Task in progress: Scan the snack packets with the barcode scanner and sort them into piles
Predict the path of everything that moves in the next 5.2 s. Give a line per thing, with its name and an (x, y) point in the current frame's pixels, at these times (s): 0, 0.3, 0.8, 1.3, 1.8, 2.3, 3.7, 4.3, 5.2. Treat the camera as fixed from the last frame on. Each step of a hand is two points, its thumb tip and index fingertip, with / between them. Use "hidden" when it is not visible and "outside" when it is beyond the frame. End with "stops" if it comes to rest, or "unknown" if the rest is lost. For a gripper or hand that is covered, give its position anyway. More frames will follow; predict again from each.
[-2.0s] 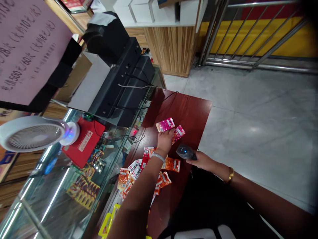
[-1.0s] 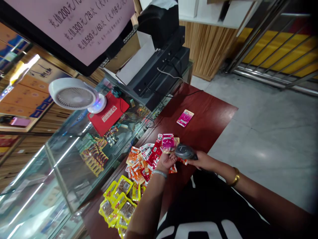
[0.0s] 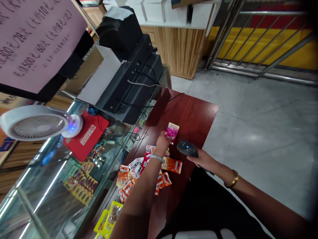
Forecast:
black barcode scanner: (187, 149) (178, 152) (167, 183) (163, 193) (171, 196) (175, 176) (177, 156) (180, 157) (179, 159)
pink snack packet: (172, 131) (165, 151) (149, 179) hidden hidden hidden hidden hidden hidden
pink snack packet: hidden hidden hidden hidden hidden (157, 165) (162, 144) (166, 136) (166, 136)
orange snack packet: (172, 165) (172, 165) (172, 165) (172, 165) (172, 165) (172, 165) (172, 165) (167, 164) (166, 131)
left hand: (173, 137)/(168, 135) (169, 158)/(163, 154) (154, 186)/(147, 183) unknown
right hand: (186, 157)/(186, 154) (177, 164)/(178, 158) (173, 198)/(168, 184) (168, 209)/(162, 191) (174, 212)/(172, 192) (179, 192)/(176, 176) (183, 167)/(177, 157) (184, 168)/(179, 158) (184, 171)/(179, 161)

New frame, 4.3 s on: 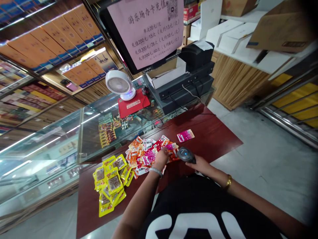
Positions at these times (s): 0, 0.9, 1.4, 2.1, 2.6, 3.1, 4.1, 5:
black barcode scanner: (186, 156) (185, 156) (185, 153) (187, 153) (187, 154) (186, 154) (184, 155) (181, 153)
orange snack packet: (172, 155) (192, 127) stops
pink snack packet: hidden (172, 147) (173, 146) (193, 136) stops
orange snack packet: hidden hidden hidden (173, 147) (172, 154) (172, 157) (177, 141) (177, 141)
red and white snack packet: hidden hidden hidden hidden hidden hidden (157, 145) (163, 146)
left hand: (171, 152)/(169, 152) (169, 145)/(169, 141) (171, 151)/(166, 146) (174, 145)/(172, 139) (170, 148)/(171, 144) (169, 152)/(170, 149) (162, 147)/(156, 143) (167, 150)/(163, 145)
right hand: (185, 164)/(185, 157) (184, 165)/(183, 158) (184, 161)/(183, 154) (184, 161)/(184, 155) (185, 163)/(184, 156) (184, 163)/(184, 156) (182, 163)/(182, 157) (179, 161)/(178, 155)

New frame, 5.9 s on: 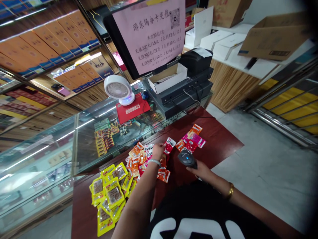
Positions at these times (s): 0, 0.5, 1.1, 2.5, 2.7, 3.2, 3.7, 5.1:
black barcode scanner: (187, 159) (186, 160) (182, 160) stops
red and white snack packet: (169, 145) (174, 140) (182, 132) (182, 132) (182, 132) (182, 132) (182, 132) hidden
pink snack packet: (151, 160) (151, 160) (150, 166) (185, 144) stops
red and white snack packet: hidden hidden hidden hidden hidden (155, 150) (157, 148) (183, 132)
right hand: (186, 168)/(185, 161) (185, 169)/(184, 162) (181, 169)/(180, 162) (180, 170)/(178, 163) (179, 170)/(178, 162) (179, 170)/(177, 162) (181, 172)/(180, 164) (181, 169)/(180, 162)

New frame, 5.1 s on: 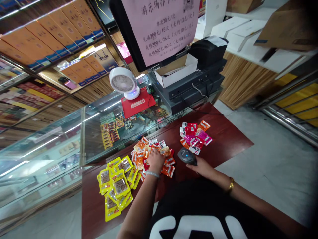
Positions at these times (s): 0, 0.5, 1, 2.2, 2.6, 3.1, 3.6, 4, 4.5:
orange snack packet: (164, 153) (171, 154) (173, 151) (202, 134) (202, 134) (202, 134) (202, 134) (202, 134) hidden
red and white snack packet: hidden hidden hidden (166, 156) (169, 155) (186, 143) stops
red and white snack packet: hidden hidden hidden hidden hidden (167, 154) (168, 154) (170, 153) (199, 136)
left hand: (167, 156)/(157, 152) (167, 158)/(166, 156) (169, 155)/(169, 156) (165, 162)/(161, 162) (171, 161)/(168, 160) (169, 157)/(162, 153) (165, 158)/(163, 156) (166, 158)/(165, 157) (170, 158)/(169, 153)
right hand: (187, 165)/(186, 157) (185, 166)/(183, 157) (184, 165)/(182, 156) (182, 170)/(180, 160) (183, 169)/(181, 160) (186, 170)/(183, 162) (184, 168)/(183, 160) (185, 168)/(183, 160) (186, 169)/(184, 162)

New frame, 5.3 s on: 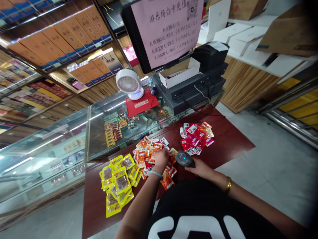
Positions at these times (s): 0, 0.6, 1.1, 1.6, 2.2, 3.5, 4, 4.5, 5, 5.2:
orange snack packet: (172, 155) (178, 147) (187, 141) (187, 141) (187, 141) (187, 141) (187, 141) (187, 141) hidden hidden
orange snack packet: (170, 170) (170, 170) (171, 170) (171, 161) (171, 149) (195, 141) stops
orange snack packet: (166, 181) (166, 181) (166, 181) (166, 181) (166, 181) (168, 168) (168, 178) (167, 162) (177, 149) (187, 152)
left hand: (168, 153)/(168, 153) (176, 146)/(174, 145) (167, 168)/(169, 162) unknown
right hand: (185, 169)/(183, 161) (187, 169)/(185, 162) (187, 169)/(184, 162) (186, 171)/(184, 164) (187, 172)/(184, 165) (185, 174)/(181, 165) (185, 170)/(184, 163) (184, 172)/(182, 165) (186, 174)/(184, 168) (186, 174)/(184, 167)

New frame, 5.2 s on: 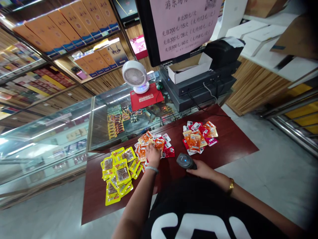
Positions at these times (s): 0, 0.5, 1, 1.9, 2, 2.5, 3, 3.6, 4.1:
orange snack packet: (158, 145) (160, 149) (169, 147) (191, 135) stops
red and white snack packet: hidden hidden hidden (164, 139) (164, 139) (166, 140) (171, 142) (211, 141) (211, 141)
left hand: (162, 148)/(156, 145) (157, 149)/(155, 147) (164, 144)/(165, 144) (162, 144)/(156, 137) (162, 143)/(156, 137) (163, 143)/(162, 145) (169, 144)/(170, 146) (165, 149)/(159, 144) (167, 145)/(167, 146)

